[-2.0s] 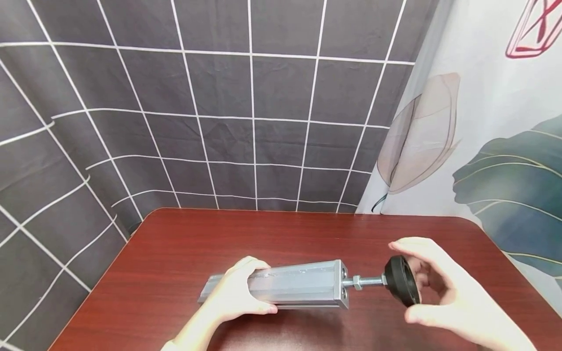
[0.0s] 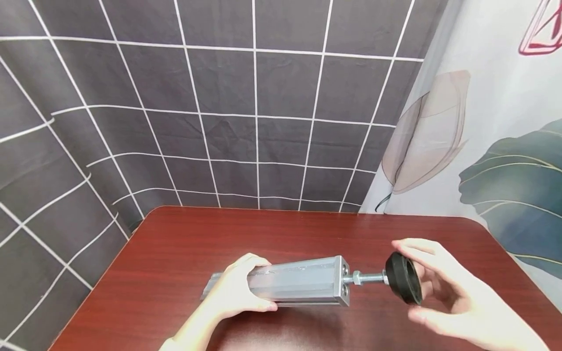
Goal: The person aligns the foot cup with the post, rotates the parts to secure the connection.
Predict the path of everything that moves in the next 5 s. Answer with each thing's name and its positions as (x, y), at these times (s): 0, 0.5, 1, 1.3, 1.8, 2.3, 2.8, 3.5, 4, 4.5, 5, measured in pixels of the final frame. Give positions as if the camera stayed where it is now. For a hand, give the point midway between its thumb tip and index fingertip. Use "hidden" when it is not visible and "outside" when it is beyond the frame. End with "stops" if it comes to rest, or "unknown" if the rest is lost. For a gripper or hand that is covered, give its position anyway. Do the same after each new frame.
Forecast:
black foot cup with threaded bolt: (397, 278) (397, 272) (399, 272) (397, 271) (395, 273) (394, 270) (391, 265) (392, 272) (396, 277) (394, 271) (394, 272)
right hand: (412, 282) (409, 274) (410, 272) (409, 274) (412, 278) (410, 275) (414, 271) (410, 274) (406, 280) (402, 274) (404, 273)

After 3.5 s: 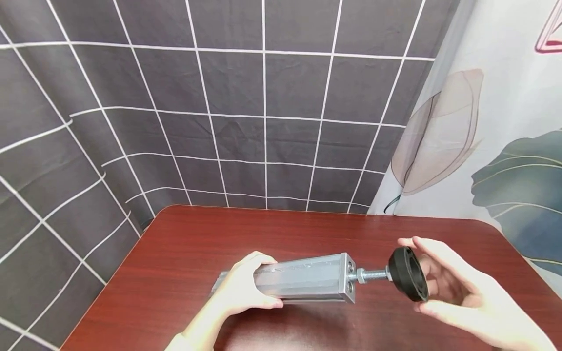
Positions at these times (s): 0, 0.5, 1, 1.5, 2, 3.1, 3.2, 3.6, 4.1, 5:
right hand: (420, 276) (415, 282) (412, 276) (413, 275) (417, 277) (413, 271) (414, 273) (408, 267) (410, 269) (418, 268)

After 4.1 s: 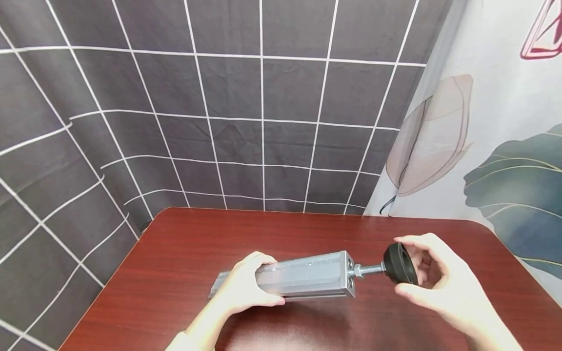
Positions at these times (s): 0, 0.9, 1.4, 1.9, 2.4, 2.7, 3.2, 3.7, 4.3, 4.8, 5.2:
black foot cup with threaded bolt: (394, 265) (392, 261) (392, 269) (393, 268) (396, 269) (395, 274) (396, 279) (393, 271) stops
right hand: (403, 267) (410, 266) (404, 275) (406, 271) (405, 271) (408, 277) (409, 281) (406, 276) (407, 276) (406, 272) (400, 267)

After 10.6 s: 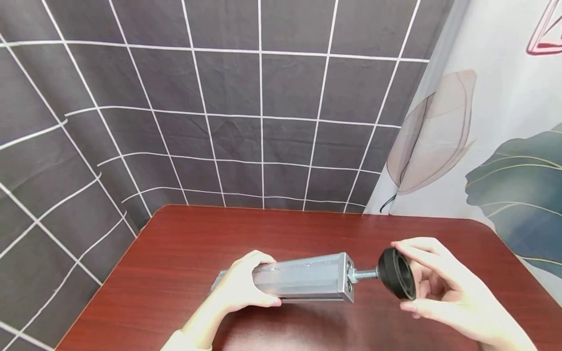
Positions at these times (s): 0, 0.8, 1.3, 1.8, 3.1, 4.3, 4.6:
right hand: (405, 278) (399, 273) (399, 280) (406, 278) (397, 274) (397, 269) (403, 273)

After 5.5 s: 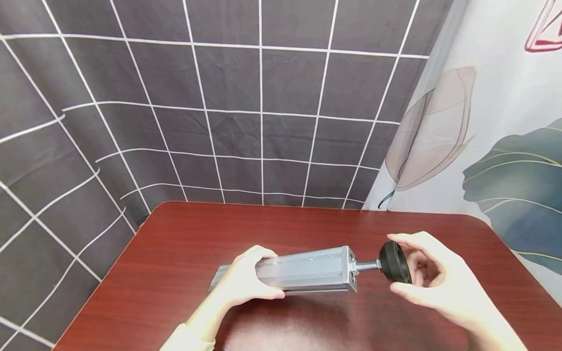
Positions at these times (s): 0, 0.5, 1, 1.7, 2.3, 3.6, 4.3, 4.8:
black foot cup with threaded bolt: (390, 263) (391, 261) (390, 265) (398, 273) (394, 266) (393, 274) (390, 272) (392, 277)
right hand: (397, 265) (397, 258) (400, 270) (403, 278) (407, 278) (398, 283) (395, 282) (395, 277)

